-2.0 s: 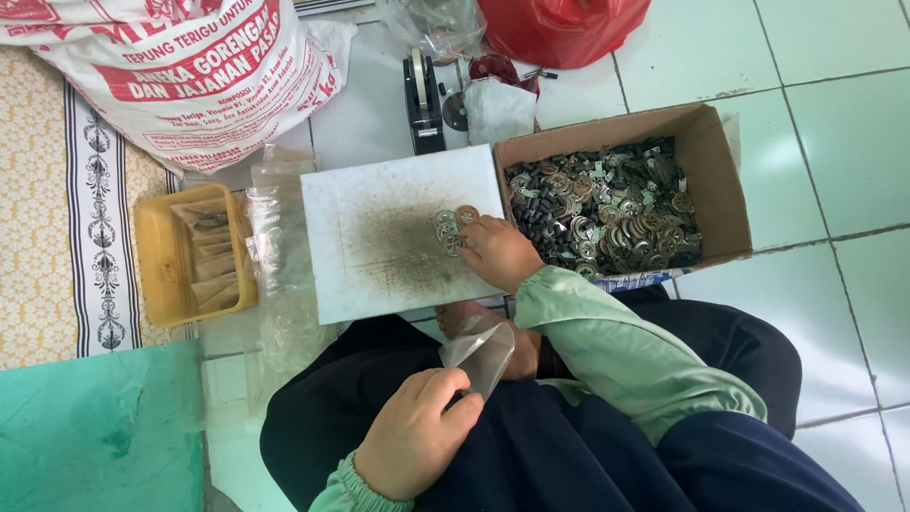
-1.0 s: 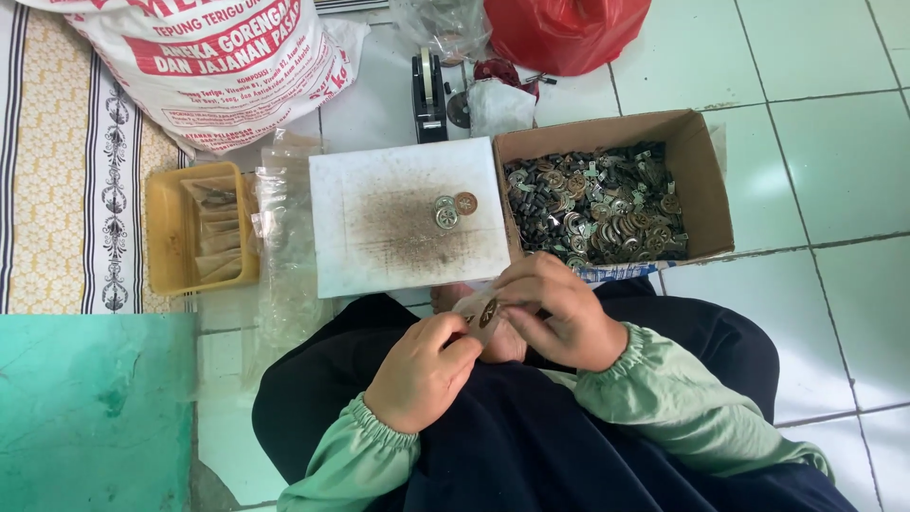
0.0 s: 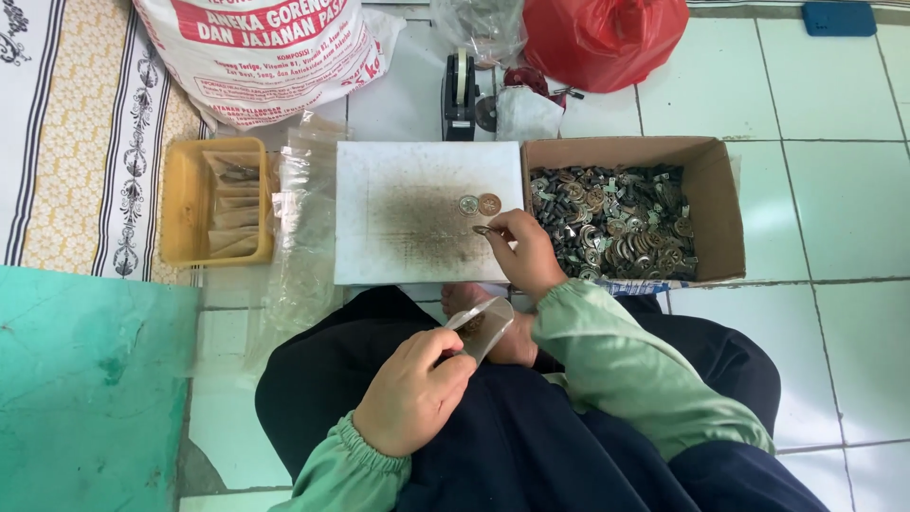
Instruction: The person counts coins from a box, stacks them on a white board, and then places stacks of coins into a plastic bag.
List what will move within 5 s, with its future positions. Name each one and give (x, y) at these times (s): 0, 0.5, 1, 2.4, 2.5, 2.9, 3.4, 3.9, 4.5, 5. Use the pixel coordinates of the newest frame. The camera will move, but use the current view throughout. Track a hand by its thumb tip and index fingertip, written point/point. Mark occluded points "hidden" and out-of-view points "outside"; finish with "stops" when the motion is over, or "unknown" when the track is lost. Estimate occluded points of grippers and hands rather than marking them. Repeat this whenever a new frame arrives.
small clear plastic bag: (479, 329) (501, 331) (493, 338) (497, 343) (491, 338) (488, 343) (521, 347) (525, 335) (490, 345) (519, 317)
small silver coin: (468, 203) (468, 203) (468, 203) (467, 207) (469, 204) (469, 214) (536, 339) hidden hidden hidden
left hand: (465, 364)/(463, 369) (487, 372)/(487, 377) (481, 368)/(484, 369) (491, 377)/(497, 379) (486, 372)/(492, 375) (479, 371)/(488, 373) (510, 372)/(516, 374) (511, 382)/(523, 377) (490, 352)/(465, 291) (482, 333)/(478, 336)
right hand: (494, 231)/(490, 228) (530, 309)/(526, 294) (492, 212)/(497, 194) (471, 215)/(475, 197) (468, 214)/(475, 196) (475, 216)/(478, 216) (550, 345)/(549, 318) (541, 345)/(543, 329) (539, 352)/(539, 346) (568, 318)/(572, 311)

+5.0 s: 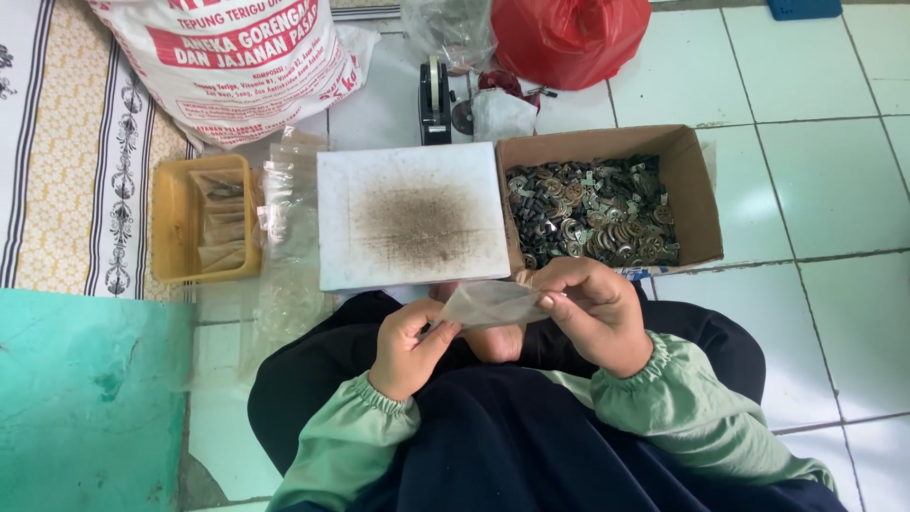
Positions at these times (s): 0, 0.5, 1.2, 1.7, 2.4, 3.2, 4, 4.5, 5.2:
small clear plastic bag: (492, 303) (525, 329) (525, 308) (510, 307) (472, 205) (472, 238) (470, 240) (464, 238) (463, 237)
left hand: (461, 323)/(457, 326) (499, 323)/(501, 332) (502, 314)/(496, 319) (477, 292)/(472, 293) (447, 228)/(445, 225) (462, 237)/(469, 229) (474, 256)/(466, 209) (447, 283)/(454, 259) (437, 293)/(443, 278)
right hand: (535, 299)/(539, 292) (549, 296)/(550, 294) (550, 307)/(549, 309) (549, 287)/(546, 287) (504, 226)/(500, 219) (490, 236)/(485, 222) (483, 239)/(470, 216) (492, 251)/(474, 234) (494, 285)/(488, 278)

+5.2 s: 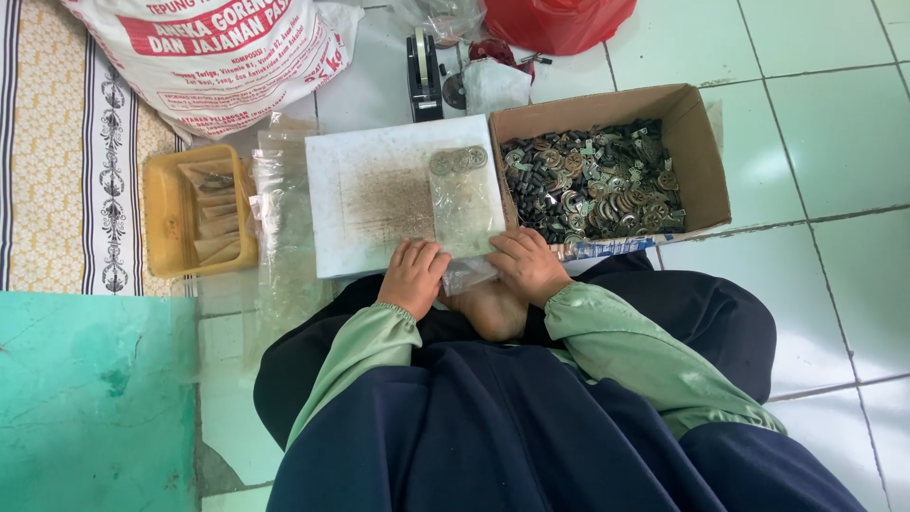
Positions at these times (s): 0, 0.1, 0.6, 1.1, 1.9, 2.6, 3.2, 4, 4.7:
left hand: (440, 275)/(445, 259) (444, 278)/(447, 259) (450, 257)/(441, 258) (451, 246)/(448, 231) (459, 260)/(456, 258) (450, 256)/(447, 249) (459, 259)/(456, 259) (452, 255)/(450, 242) (457, 263)/(453, 261)
right hand: (498, 264)/(491, 257) (500, 264)/(493, 257) (503, 249)/(502, 240) (499, 235)/(504, 226) (486, 259)/(482, 248) (494, 248)/(491, 236) (489, 246)/(489, 241) (490, 246)/(484, 235) (487, 257)/(488, 251)

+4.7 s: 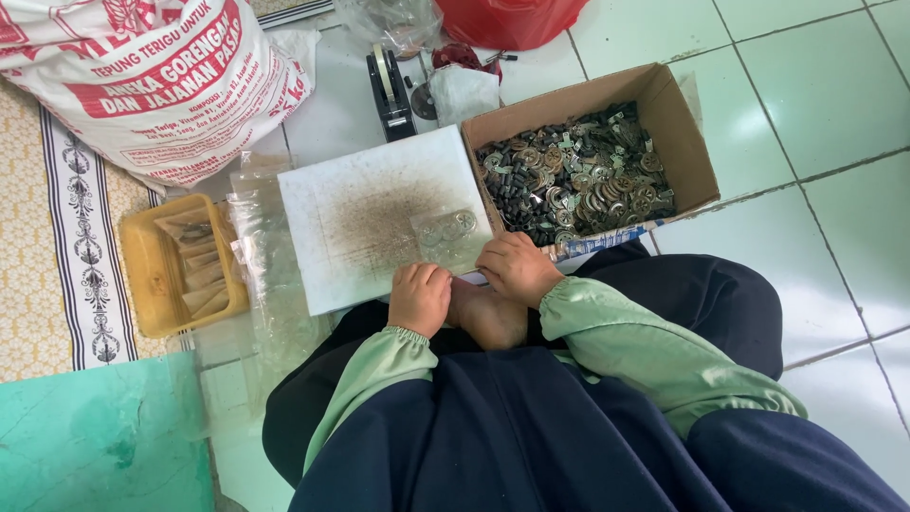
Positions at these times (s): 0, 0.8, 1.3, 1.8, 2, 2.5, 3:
left hand: (450, 280)/(446, 278) (447, 281)/(449, 273) (436, 271)/(437, 260) (443, 269)/(446, 255) (461, 286)/(457, 252) (465, 301)/(455, 256) (464, 307)/(456, 259)
right hand: (480, 269)/(480, 263) (472, 277)/(474, 262) (477, 256)/(476, 250) (477, 248)/(477, 245) (477, 248)/(480, 240) (466, 308)/(459, 247) (469, 300)/(460, 250)

